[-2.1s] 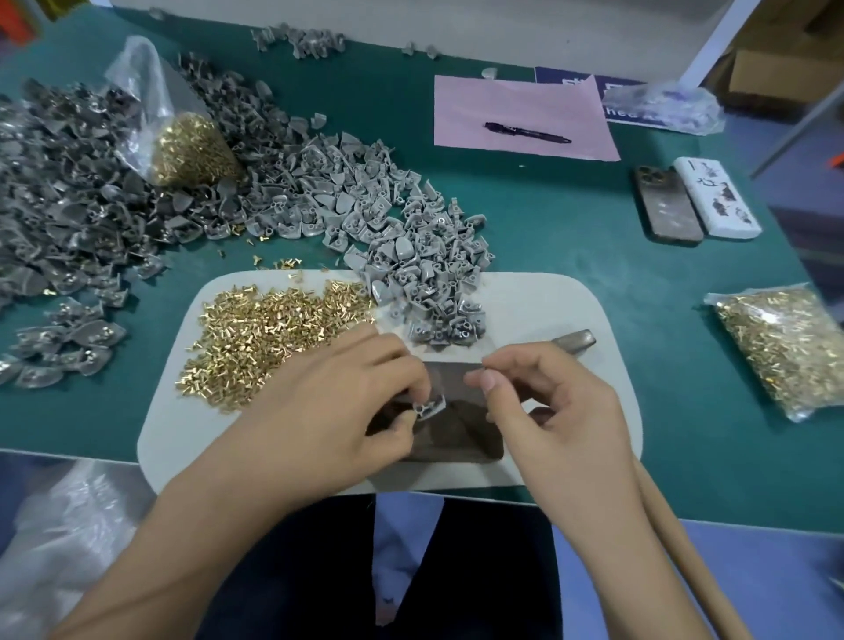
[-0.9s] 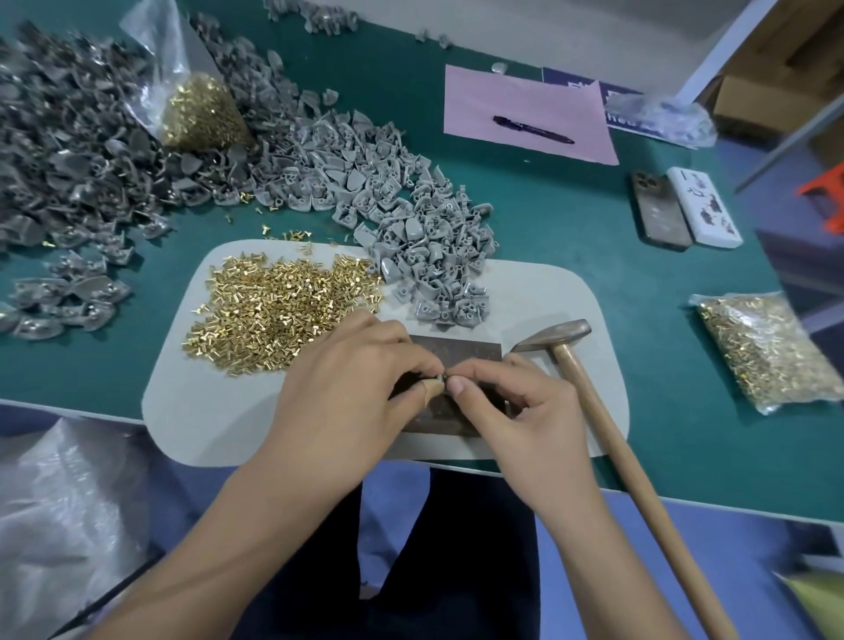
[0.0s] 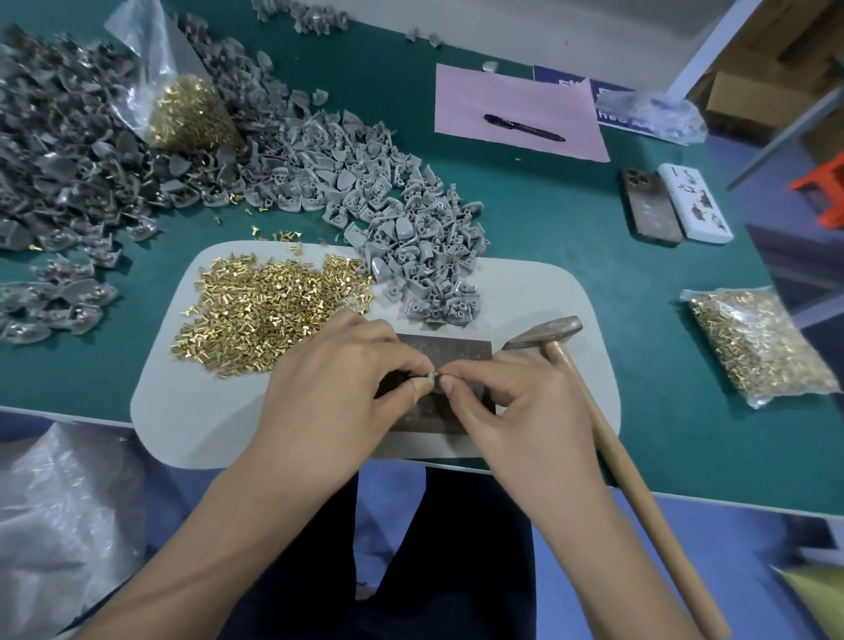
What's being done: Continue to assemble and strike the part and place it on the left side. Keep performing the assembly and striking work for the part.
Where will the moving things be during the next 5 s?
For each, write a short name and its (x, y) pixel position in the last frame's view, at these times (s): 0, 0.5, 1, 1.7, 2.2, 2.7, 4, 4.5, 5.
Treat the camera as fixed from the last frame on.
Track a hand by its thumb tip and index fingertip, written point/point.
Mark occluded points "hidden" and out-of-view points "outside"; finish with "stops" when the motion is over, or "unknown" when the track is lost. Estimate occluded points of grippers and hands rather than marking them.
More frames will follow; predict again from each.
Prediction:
wooden-handled hammer: (615, 453) (605, 441) (584, 438) (592, 418) (631, 448) (595, 438) stops
small grey plastic part: (431, 377) (449, 379) (451, 381) (449, 377) (449, 378) (317, 336) hidden hidden hidden
left hand: (435, 383)/(433, 375) (437, 378)/(432, 377) (444, 377)/(438, 372) (441, 379)/(437, 371) (442, 377)/(437, 371) (317, 354)/(314, 340) (242, 274)/(251, 264) (268, 270)/(276, 263) (358, 265)/(365, 257)
right hand: (449, 380)/(434, 381) (561, 374)/(575, 365) (559, 384)/(531, 367) (566, 367)/(526, 344) (565, 370)/(556, 335) (339, 336)/(328, 330) (294, 233)/(268, 208) (297, 241)/(294, 246) (433, 253)/(416, 259)

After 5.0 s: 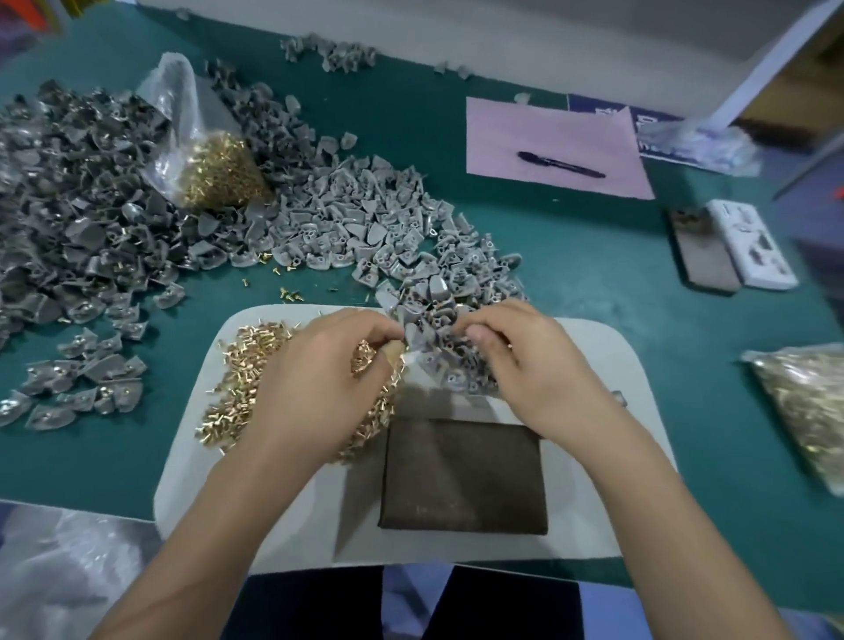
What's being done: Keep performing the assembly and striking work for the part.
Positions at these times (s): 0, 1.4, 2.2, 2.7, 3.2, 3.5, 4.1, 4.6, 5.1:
wooden-handled hammer: (620, 401) (620, 401) (620, 401) (620, 401) (620, 401) (620, 401) (642, 521) (644, 557) (628, 542)
small grey plastic part: (407, 354) (444, 466) (429, 466) (425, 465) (423, 466) (427, 461) (533, 476) (489, 468) (489, 465)
left hand: (394, 342)/(401, 331) (451, 468)/(452, 451) (428, 478)/(429, 436) (413, 473)/(428, 459) (419, 471)/(427, 457) (418, 469)/(428, 451) (521, 473)/(519, 464) (483, 472)/(475, 456) (467, 474)/(469, 453)
right hand: (473, 326)/(454, 329) (494, 449)/(491, 444) (464, 458)/(456, 458) (438, 465)/(433, 468) (442, 458)/(433, 463) (442, 456)/(431, 456) (610, 467)/(618, 456) (601, 512)/(561, 474) (578, 496)/(560, 446)

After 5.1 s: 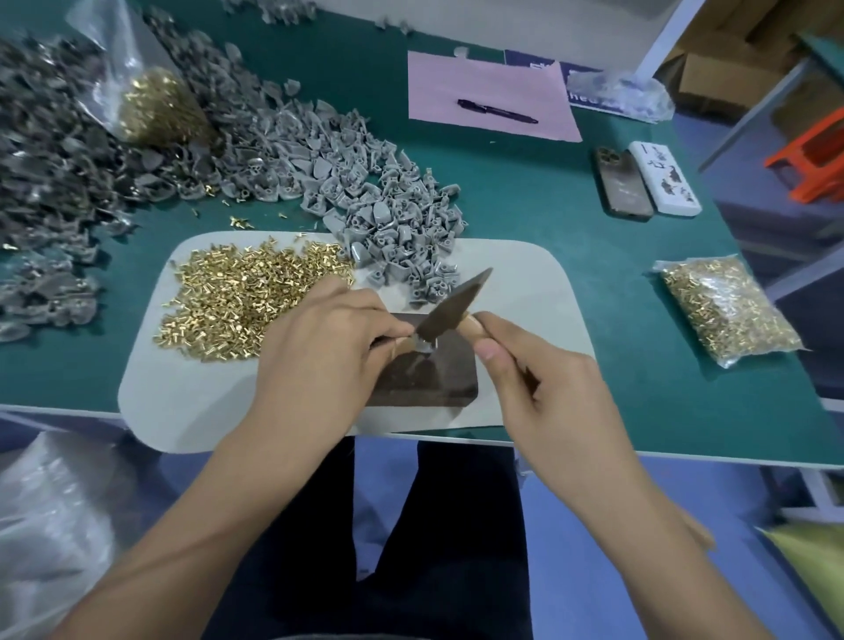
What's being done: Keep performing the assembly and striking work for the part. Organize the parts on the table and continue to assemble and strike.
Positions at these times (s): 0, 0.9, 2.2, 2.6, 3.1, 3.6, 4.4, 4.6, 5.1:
wooden-handled hammer: (543, 396) (531, 344) stops
small grey plastic part: (425, 343) (313, 324) hidden hidden hidden hidden hidden hidden hidden
pile of brass rivets: (244, 296) (244, 296) (244, 296) (270, 294) (270, 289) (286, 299) (291, 311) stops
left hand: (406, 352)/(407, 334) (293, 337)/(297, 322) (120, 305)/(115, 286) (220, 266)/(235, 222) (243, 264)/(260, 216) (264, 248)/(266, 220) (287, 213)/(297, 203) (276, 244)/(298, 226) (285, 231)/(295, 214)
right hand: (490, 340)/(478, 309) (367, 301)/(360, 291) (186, 261)/(197, 258) (316, 229)/(318, 253) (335, 267)/(341, 295) (333, 263)/(342, 290) (331, 254)/(346, 286) (332, 252)/(346, 285) (338, 252)/(351, 282)

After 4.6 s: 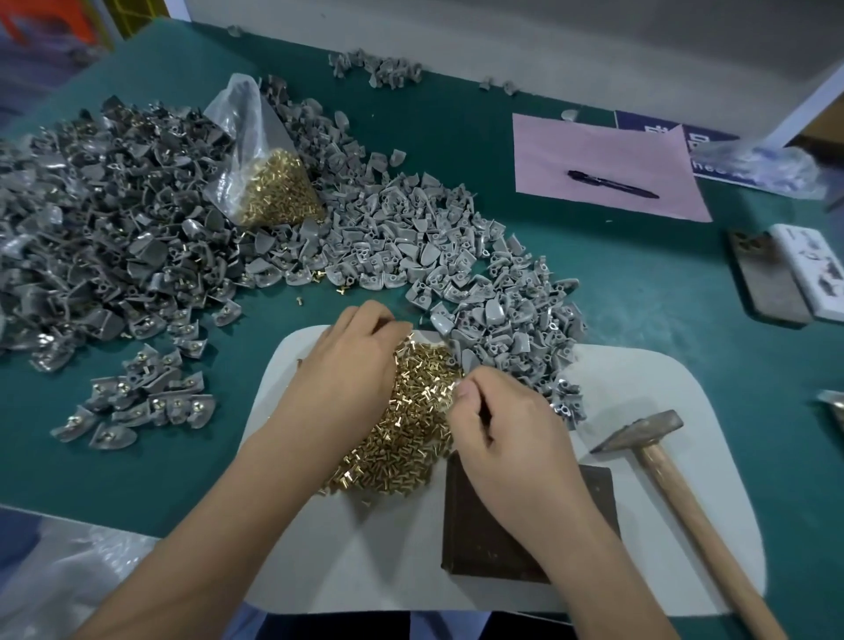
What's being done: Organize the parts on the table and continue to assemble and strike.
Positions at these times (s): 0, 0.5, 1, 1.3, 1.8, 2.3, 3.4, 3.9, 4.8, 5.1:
small grey plastic part: hidden hidden hidden hidden hidden hidden hidden hidden (544, 392) (527, 464)
pile of brass rivets: (400, 420) (396, 421) (386, 421) (388, 424) (342, 420) stops
left hand: (381, 346)/(403, 322) (393, 334)/(401, 309) (375, 402)/(399, 371) (388, 389)/(405, 369) (466, 373)/(462, 328) (491, 371)/(504, 349) (453, 393)/(444, 398) (450, 398)/(439, 342) (491, 362)/(494, 364) (546, 476)/(570, 426)
right hand: (459, 389)/(471, 426) (465, 387)/(477, 424) (425, 314)/(431, 318) (437, 314)/(438, 314) (466, 325)/(466, 323) (536, 329)/(529, 337) (511, 395)/(501, 411) (509, 396)/(499, 413) (580, 383)/(574, 389) (660, 456)/(626, 496)

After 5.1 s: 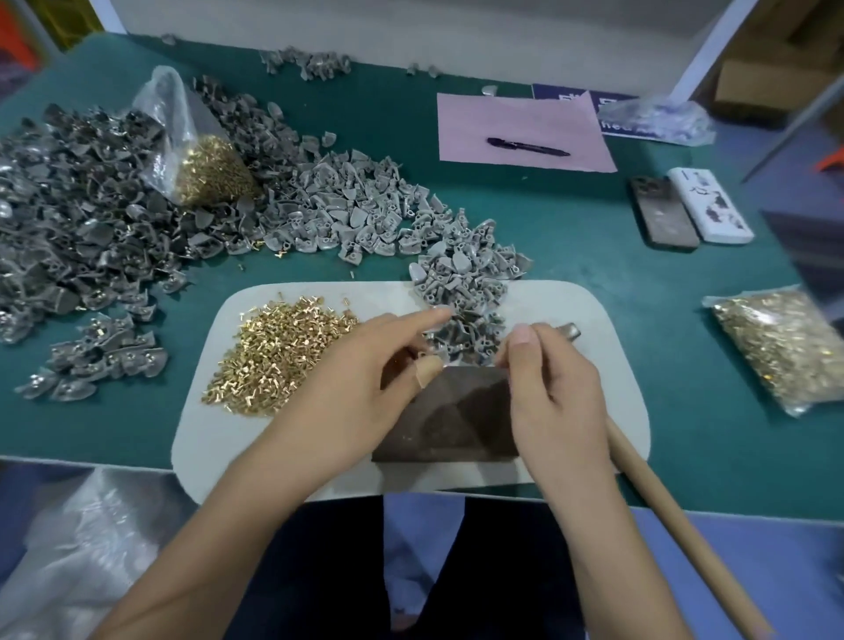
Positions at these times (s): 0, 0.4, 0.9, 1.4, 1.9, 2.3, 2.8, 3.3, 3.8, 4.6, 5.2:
wooden-handled hammer: (629, 462) (629, 462) (629, 462) (629, 462) (629, 462) (629, 462) (629, 462) (629, 462) (619, 430) (610, 427) (646, 437)
small grey plastic part: (425, 356) (479, 390) (464, 403) (458, 394) (459, 396) (456, 398) (450, 396) (453, 399) (459, 400) stops
left hand: (440, 363)/(457, 322) (490, 406)/(493, 385) (447, 412)/(483, 396) (448, 414)/(473, 348) (444, 389)/(488, 376) (457, 399)/(459, 383) (448, 404)/(441, 402) (451, 404)/(452, 396) (452, 406)/(451, 395) (454, 401)/(451, 389) (453, 400)/(449, 386)
right hand: (522, 330)/(501, 368) (512, 397)/(500, 371) (513, 386)/(506, 379) (492, 379)/(490, 388) (500, 385)/(497, 391) (466, 398)/(466, 401) (459, 386)/(463, 406) (469, 398)/(459, 398) (560, 390)/(579, 377) (559, 394)/(535, 368) (584, 373)/(575, 337)

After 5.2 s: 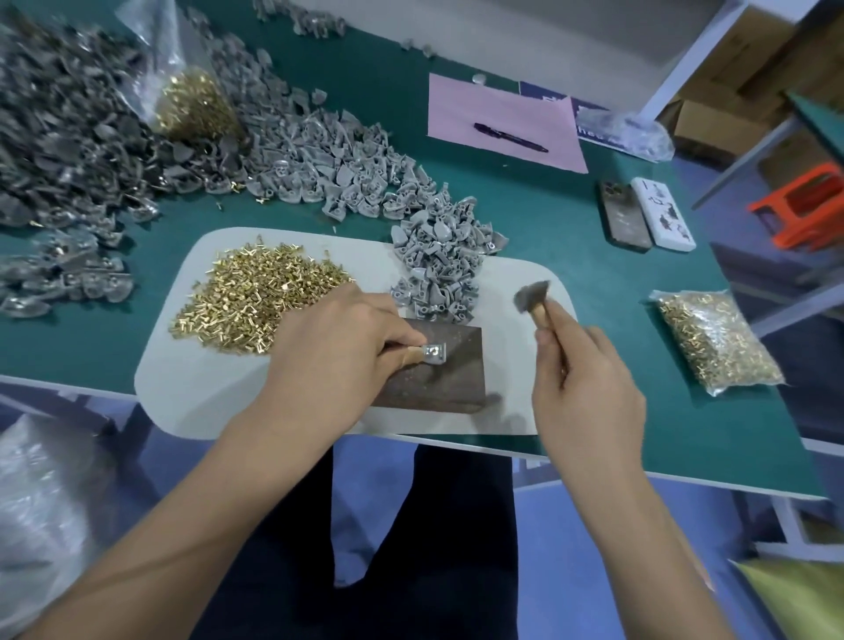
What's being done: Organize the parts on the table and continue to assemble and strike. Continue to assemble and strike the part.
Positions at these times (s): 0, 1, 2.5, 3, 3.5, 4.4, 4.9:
wooden-handled hammer: (593, 402) (584, 425) stops
small grey plastic part: (434, 354) (108, 313) (109, 297) stops
small grey plastic part: hidden hidden hidden hidden (402, 292) (422, 352) (412, 352)
pile of brass rivets: (259, 296) (290, 295) (276, 307) (266, 299) stops
left hand: (429, 349)/(426, 337) (85, 323)/(82, 328) (188, 321)/(231, 278) (365, 284)/(376, 271) (403, 301)/(400, 282) (416, 351)/(422, 340) (406, 357)/(413, 342)
right hand: (549, 335)/(544, 304) (133, 332)/(151, 279) (290, 280)/(284, 275) (458, 267)/(456, 270) (490, 317)/(484, 294) (457, 346)/(453, 346) (424, 351)/(422, 354)

